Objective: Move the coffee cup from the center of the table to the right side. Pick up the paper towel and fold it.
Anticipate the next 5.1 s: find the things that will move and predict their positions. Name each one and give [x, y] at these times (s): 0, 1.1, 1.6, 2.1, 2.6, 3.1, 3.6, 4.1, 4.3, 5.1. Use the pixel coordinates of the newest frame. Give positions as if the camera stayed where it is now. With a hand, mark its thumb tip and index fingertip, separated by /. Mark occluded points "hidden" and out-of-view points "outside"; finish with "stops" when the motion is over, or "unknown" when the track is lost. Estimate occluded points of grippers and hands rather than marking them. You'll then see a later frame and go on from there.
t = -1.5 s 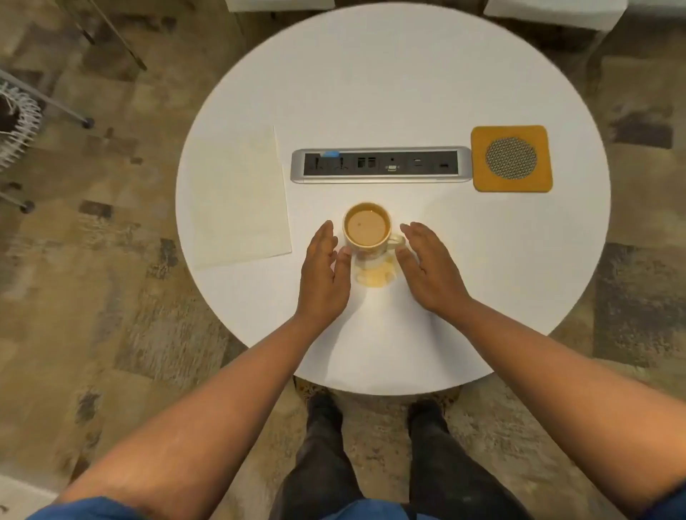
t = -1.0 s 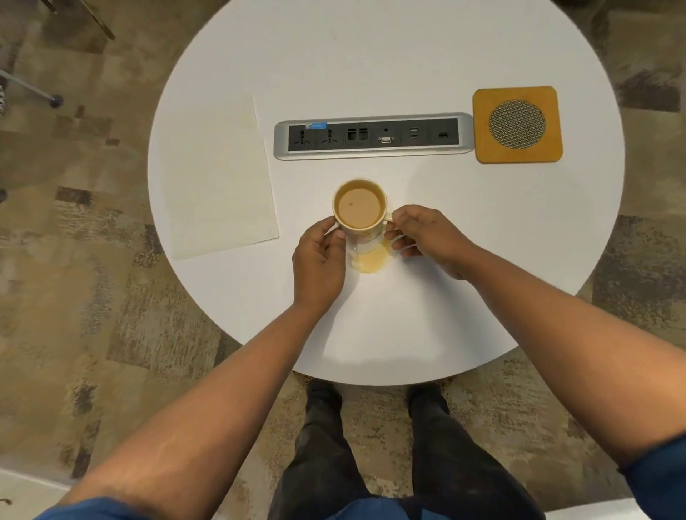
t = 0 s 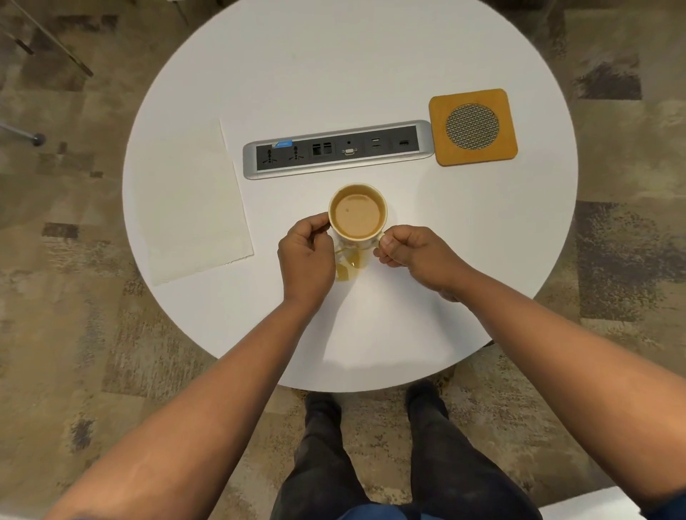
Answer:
heart-patterned coffee mug: [357, 218] [522, 204] [519, 209] [529, 213] stops
white paper towel: [196, 218] [196, 218] [196, 218] [196, 218] [196, 218] [196, 218] [188, 217] [209, 177] [208, 200] [299, 235]
left hand: [320, 236]/[331, 215] [480, 207]/[503, 193] [479, 216]/[499, 198] [441, 231]/[453, 209] [280, 248]/[283, 234] [216, 269]/[210, 249] [189, 251]/[198, 246] [168, 206]/[174, 215] [159, 187]/[174, 178] [270, 235]/[262, 220]
right hand: [385, 240]/[381, 256] [543, 235]/[538, 242] [543, 238]/[536, 243] [506, 249]/[501, 271] [344, 235]/[340, 244] [248, 255]/[245, 244] [237, 232]/[231, 228] [238, 210]/[258, 181] [261, 193]/[269, 184] [309, 225]/[294, 214]

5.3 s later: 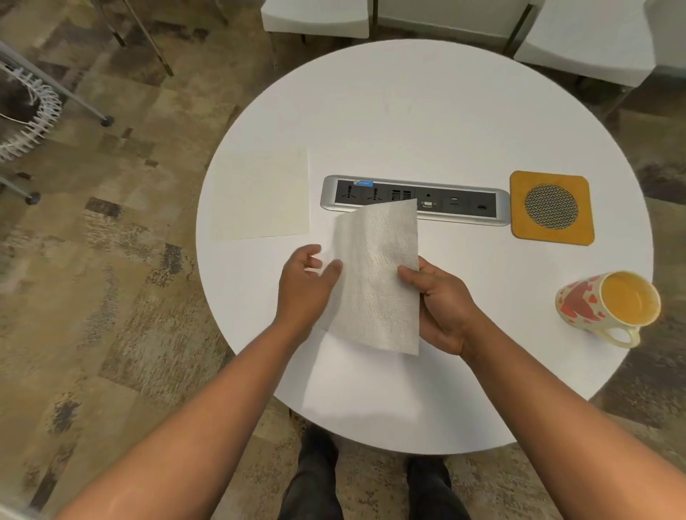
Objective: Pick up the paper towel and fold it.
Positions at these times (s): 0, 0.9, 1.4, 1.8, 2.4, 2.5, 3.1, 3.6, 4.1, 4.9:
white paper towel: [376, 276] [376, 272] [382, 270] [384, 268] [394, 303] [394, 308] [401, 309] [432, 297] [495, 304] outside
left hand: [338, 260]/[321, 249] [342, 267]/[353, 258] [381, 285]/[383, 256] [395, 297]/[399, 288] [370, 265]/[362, 258] [368, 261]/[367, 264] [379, 271]/[373, 269] [403, 321]/[396, 307] [468, 362]/[483, 311] [602, 341]/[590, 268]
right hand: [396, 273]/[381, 259] [408, 268]/[394, 257] [390, 280]/[368, 274] [389, 281]/[364, 282] [405, 291]/[391, 286] [404, 296]/[389, 292] [414, 296]/[400, 291] [448, 286]/[437, 282] [520, 301]/[507, 291] outside

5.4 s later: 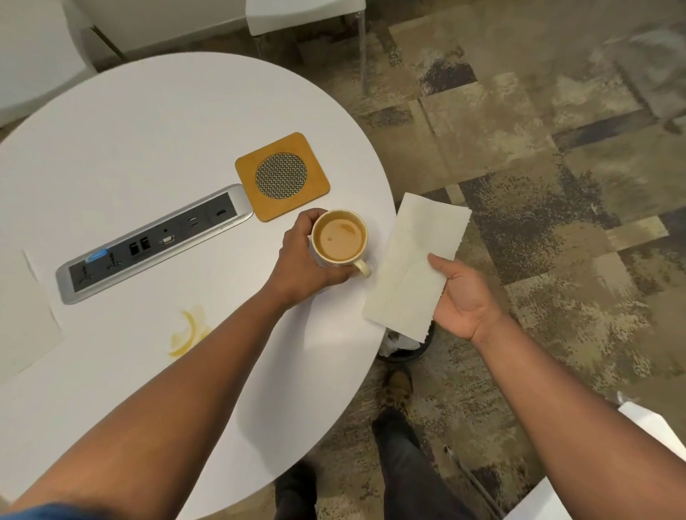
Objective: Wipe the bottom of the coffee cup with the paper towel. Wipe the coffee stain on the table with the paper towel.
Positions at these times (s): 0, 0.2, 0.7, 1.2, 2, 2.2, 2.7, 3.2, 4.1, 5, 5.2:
heart-patterned coffee mug: [340, 240] [340, 240] [351, 246] [346, 256] [336, 268] [338, 265] [336, 263] [333, 273] [285, 277] [274, 277] [273, 276]
white paper towel: [416, 266] [410, 265] [388, 281] [371, 312] [350, 329] [346, 328] [347, 326] [372, 304] [384, 267] [366, 192] [364, 225]
left hand: [359, 271]/[331, 219] [361, 271]/[334, 221] [370, 284]/[341, 218] [363, 294]/[334, 225] [350, 309]/[328, 233] [355, 306]/[327, 231] [357, 302]/[322, 233] [343, 316]/[330, 238] [301, 314]/[276, 250] [288, 311]/[263, 252] [288, 309]/[261, 251]
right hand: [424, 259]/[410, 251] [417, 258]/[406, 251] [396, 245]/[367, 244] [381, 251]/[346, 252] [375, 249]/[336, 253] [375, 248]/[334, 252] [381, 249]/[340, 250] [384, 247]/[341, 246] [395, 253]/[389, 234] [381, 206]/[368, 192] [370, 251]/[354, 230]

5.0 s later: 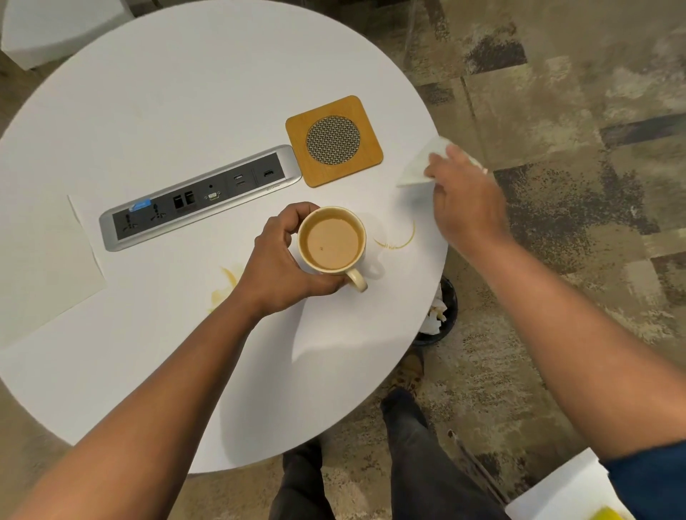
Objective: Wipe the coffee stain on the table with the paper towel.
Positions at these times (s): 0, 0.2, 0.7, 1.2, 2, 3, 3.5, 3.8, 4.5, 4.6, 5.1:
heart-patterned coffee mug: [332, 242] [331, 241] [326, 239] [322, 238] [320, 241] [321, 242] [325, 242] [329, 246] [346, 230] [355, 225] [381, 204]
white paper towel: [431, 163] [417, 200] [410, 202] [404, 231] [393, 257] [381, 217] [381, 295] [416, 219] [401, 284] stops
left hand: [349, 278]/[324, 215] [348, 276]/[322, 214] [344, 273]/[317, 213] [339, 271]/[314, 211] [337, 276]/[310, 216] [340, 277]/[312, 216] [344, 277]/[315, 217] [345, 281]/[318, 220] [366, 264]/[339, 203] [373, 259]/[346, 199] [401, 234]/[377, 179]
right hand: [447, 180]/[433, 164] [420, 227]/[405, 204] [404, 236]/[394, 211] [366, 265]/[373, 237] [364, 292]/[351, 259] [405, 224]/[391, 213] [405, 283]/[392, 286] [440, 223]/[427, 214] [423, 285]/[412, 283] stops

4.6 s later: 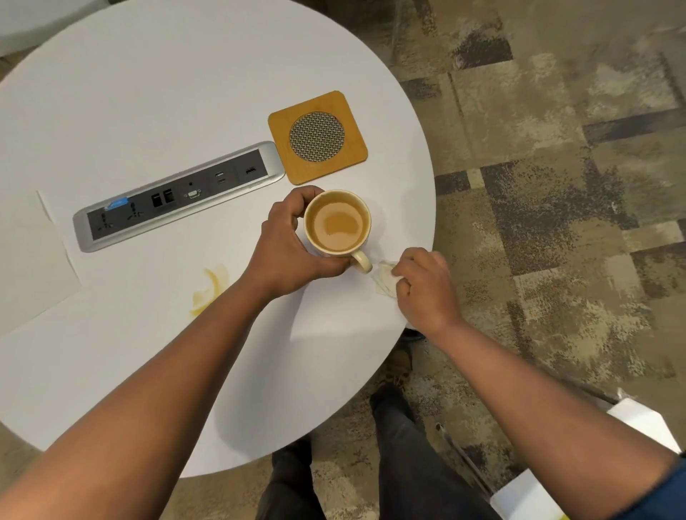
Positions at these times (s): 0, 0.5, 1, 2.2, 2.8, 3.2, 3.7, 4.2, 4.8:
heart-patterned coffee mug: [338, 225] [364, 203] [366, 202] [365, 204] [364, 209] stops
white paper towel: [387, 278] [388, 277] [387, 278] [403, 241] [325, 274] [243, 249] [189, 294] [218, 277] [199, 276]
left hand: [355, 260]/[328, 198] [383, 234]/[360, 178] [386, 232]/[363, 177] [386, 235]/[361, 181] [268, 247]/[269, 243] [125, 310]/[134, 292] [132, 321]/[140, 292] stops
right hand: [410, 280]/[399, 277] [409, 282]/[397, 277] [410, 278]/[398, 275] [423, 236]/[407, 234] [343, 277]/[334, 264] [257, 244]/[264, 248] [202, 287]/[202, 291] [235, 279]/[228, 279] [207, 274]/[196, 265]

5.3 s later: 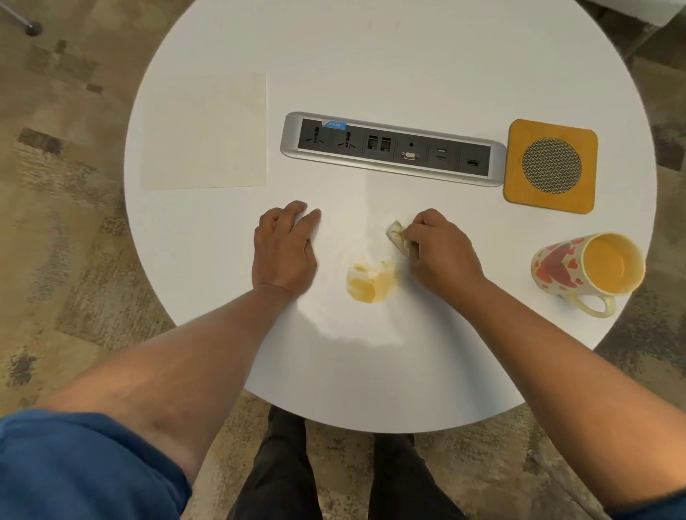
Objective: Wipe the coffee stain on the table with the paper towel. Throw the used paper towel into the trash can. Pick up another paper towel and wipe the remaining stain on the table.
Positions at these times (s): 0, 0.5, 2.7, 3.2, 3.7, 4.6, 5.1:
white paper towel: [400, 237] [352, 241] [550, 376] hidden hidden hidden hidden
white paper towel: [205, 132] [205, 132] [205, 132] [205, 132] [205, 132] [231, 197] [312, 187]
left hand: [298, 239]/[312, 217] [298, 240]/[313, 216] [295, 228]/[291, 213] [300, 240]/[309, 221] [231, 189]/[221, 160] [199, 205]/[193, 188] [265, 187]/[284, 180]
right hand: [415, 247]/[411, 250] [377, 252]/[356, 242] [575, 371]/[562, 374] [517, 335]/[504, 311] [343, 205]/[321, 200] [253, 200]/[248, 194] [350, 192]/[316, 173]

